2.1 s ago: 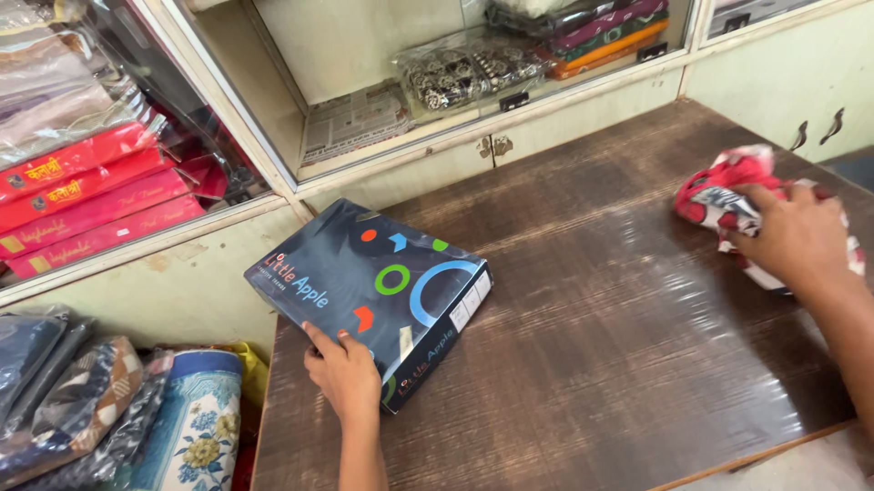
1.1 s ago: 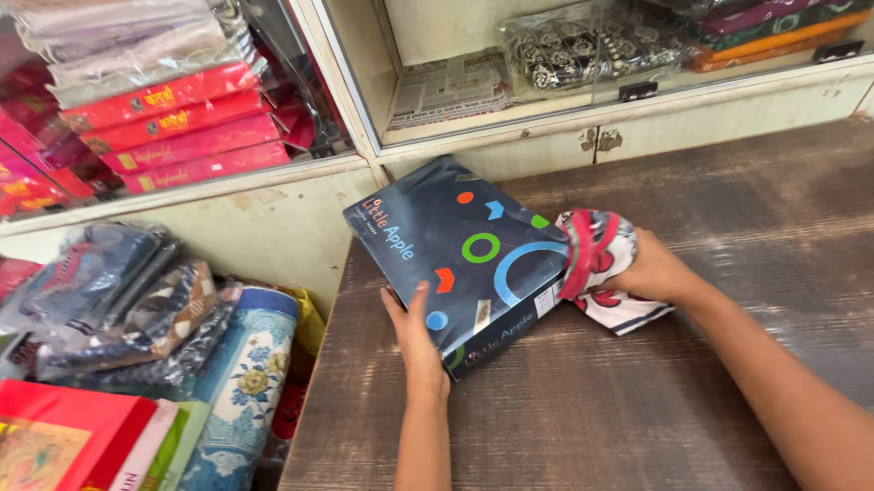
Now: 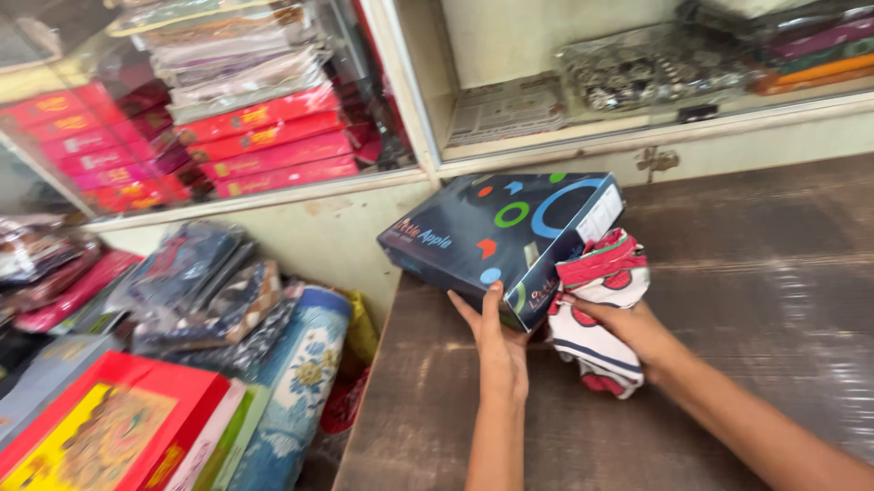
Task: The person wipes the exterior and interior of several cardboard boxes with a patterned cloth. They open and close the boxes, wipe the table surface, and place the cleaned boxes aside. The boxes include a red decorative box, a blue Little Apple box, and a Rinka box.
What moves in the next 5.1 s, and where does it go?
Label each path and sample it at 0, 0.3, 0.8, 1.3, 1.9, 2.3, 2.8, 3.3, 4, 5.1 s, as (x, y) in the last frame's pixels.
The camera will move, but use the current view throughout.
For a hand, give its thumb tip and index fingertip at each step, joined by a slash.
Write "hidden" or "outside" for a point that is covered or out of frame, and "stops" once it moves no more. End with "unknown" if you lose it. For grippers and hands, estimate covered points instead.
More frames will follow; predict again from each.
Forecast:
dark blue Little Apple box: (503, 239) (364, 283) (65, 464) outside outside outside hidden hidden hidden hidden
red and white patterned cloth: (598, 311) (605, 301) (568, 311) (568, 311) (568, 311) (568, 311) (568, 311) hidden hidden hidden
left hand: (498, 289)/(453, 291) (390, 335)/(341, 325) outside outside (357, 362)/(345, 340) (673, 372)/(665, 332) outside outside outside outside
right hand: (581, 302)/(580, 276) (593, 324)/(601, 284) (438, 423)/(411, 363) outside outside/(423, 476) outside outside outside outside outside

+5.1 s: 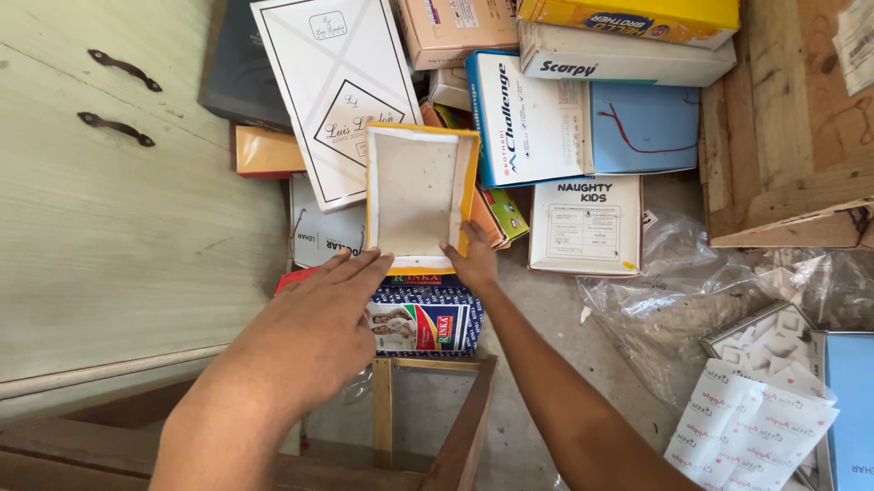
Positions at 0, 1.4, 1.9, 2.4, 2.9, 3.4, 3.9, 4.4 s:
yellow-edged open box tray: (418, 198) (736, 376) (736, 376) (736, 376) (736, 376) hidden hidden hidden
blue and white Rinka box: (421, 316) (421, 316) (415, 320) (423, 319) (626, 22) outside outside hidden
left hand: (352, 329)/(378, 258) (335, 340)/(389, 275) (349, 346)/(392, 280) (353, 316)/(381, 246) outside outside outside unknown
right hand: (442, 236)/(460, 213) (480, 318)/(493, 286) (437, 333)/(429, 271) (447, 323)/(448, 283) (793, 35)/(733, 62) (40, 361)/(140, 303) outside unknown

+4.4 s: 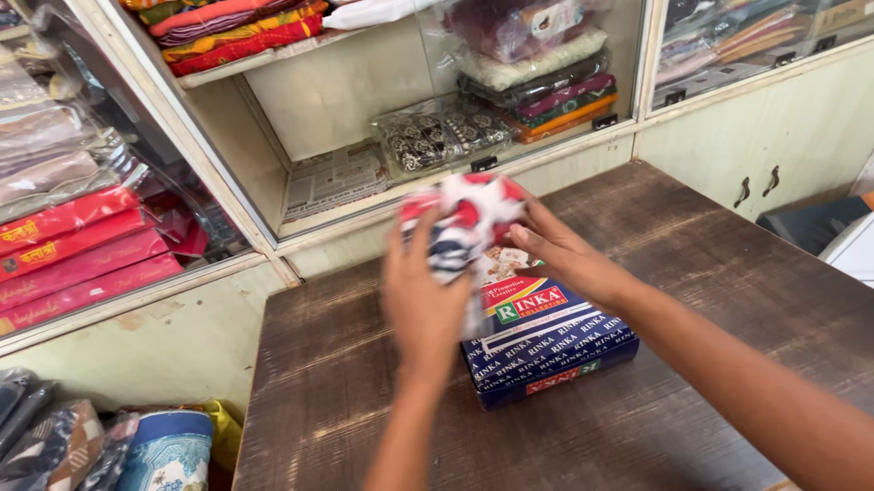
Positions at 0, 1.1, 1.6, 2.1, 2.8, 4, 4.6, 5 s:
red and white patterned cloth: (462, 232) (498, 261) (528, 248) (523, 368) (632, 322) (503, 294) (612, 258) (539, 270)
blue and white Rinka box: (539, 321) (536, 318) (538, 313) (529, 288) (517, 301) (403, 281) (484, 265) (474, 262)
left hand: (471, 276)/(432, 216) (469, 329)/(472, 307) (479, 337)/(481, 315) (475, 334)/(471, 303) (472, 335)/(478, 315) (393, 318)/(406, 301) (502, 355)/(496, 337) (396, 329)/(407, 288)
right hand: (521, 232)/(504, 198) (456, 295)/(451, 261) (503, 272)/(502, 230) (516, 439)/(494, 354) (644, 360)/(626, 307) (492, 296)/(488, 254) (626, 279)/(567, 251) (560, 317)/(505, 261)

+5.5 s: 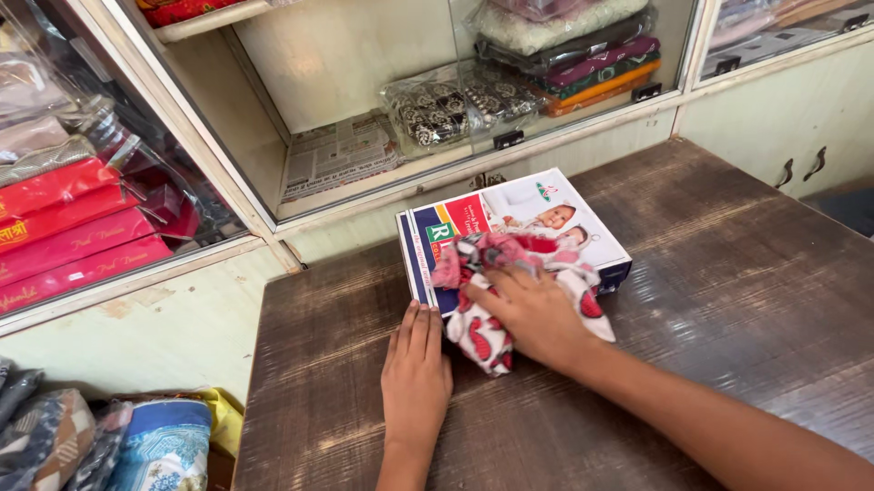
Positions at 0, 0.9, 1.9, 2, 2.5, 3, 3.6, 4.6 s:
red and white patterned cloth: (512, 289) (636, 245) (505, 351) (542, 318) (554, 215) (554, 252) (433, 283) (593, 254)
blue and white Rinka box: (508, 239) (483, 245) (487, 246) (483, 246) (457, 252) (487, 316) (506, 315) (603, 310)
left hand: (438, 352)/(433, 312) (419, 321)/(382, 292) (399, 322)/(410, 291) (406, 326)/(404, 292) (426, 309)/(401, 289) (380, 320)/(376, 313) (378, 333)/(377, 331) (544, 363)/(517, 369)
right hand: (502, 316)/(471, 284) (595, 246)/(614, 222) (481, 337)/(470, 316) (515, 310)/(510, 284) (494, 243)/(524, 201) (554, 302)/(519, 246) (439, 325)/(428, 268) (551, 225)/(546, 187)

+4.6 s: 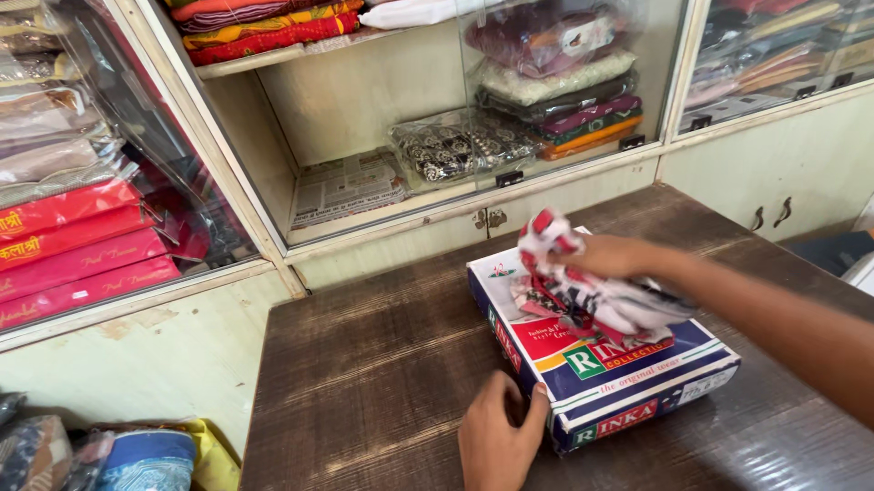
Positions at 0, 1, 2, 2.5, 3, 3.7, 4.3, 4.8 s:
red and white patterned cloth: (587, 286) (570, 403) (605, 368) (612, 340) (611, 331) (630, 299) (583, 329) (597, 321)
blue and white Rinka box: (598, 338) (608, 316) (479, 321) (481, 323) (478, 325) (437, 338) (438, 323) (445, 317)
left hand: (543, 391)/(517, 398) (473, 384)/(480, 334) (528, 396)/(525, 348) (536, 376)/(531, 346) (530, 366)/(529, 341) (414, 361)/(371, 352) (395, 350)/(357, 337) (466, 359)/(392, 345)
right hand: (548, 258)/(542, 225) (608, 460)/(511, 385) (572, 401)/(547, 354) (595, 350)/(588, 313) (585, 346)/(607, 299) (606, 278)/(602, 272) (574, 352)/(572, 271) (591, 308)/(596, 261)

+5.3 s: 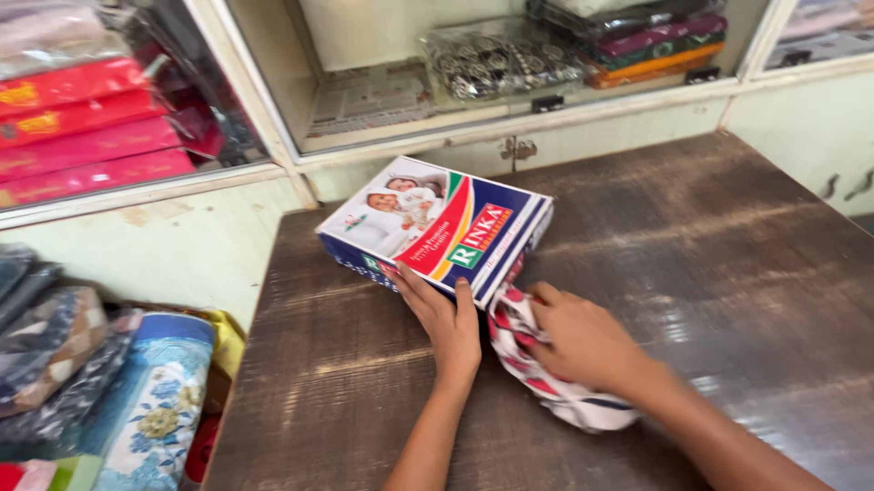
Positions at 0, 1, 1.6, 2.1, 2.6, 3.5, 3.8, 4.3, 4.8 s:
red and white patterned cloth: (546, 357) (455, 189) (461, 224) (761, 190) outside outside outside outside outside
blue and white Rinka box: (434, 229) (546, 288) (546, 283) (547, 273) (492, 227) hidden hidden hidden hidden
left hand: (460, 282)/(397, 266) (445, 250)/(463, 223) (449, 317)/(442, 289) (488, 333)/(453, 291) (543, 314)/(518, 282) outside outside outside outside
right hand: (539, 346)/(539, 322) (484, 207)/(466, 144) (496, 262)/(470, 207) (774, 128)/(795, 122) unknown

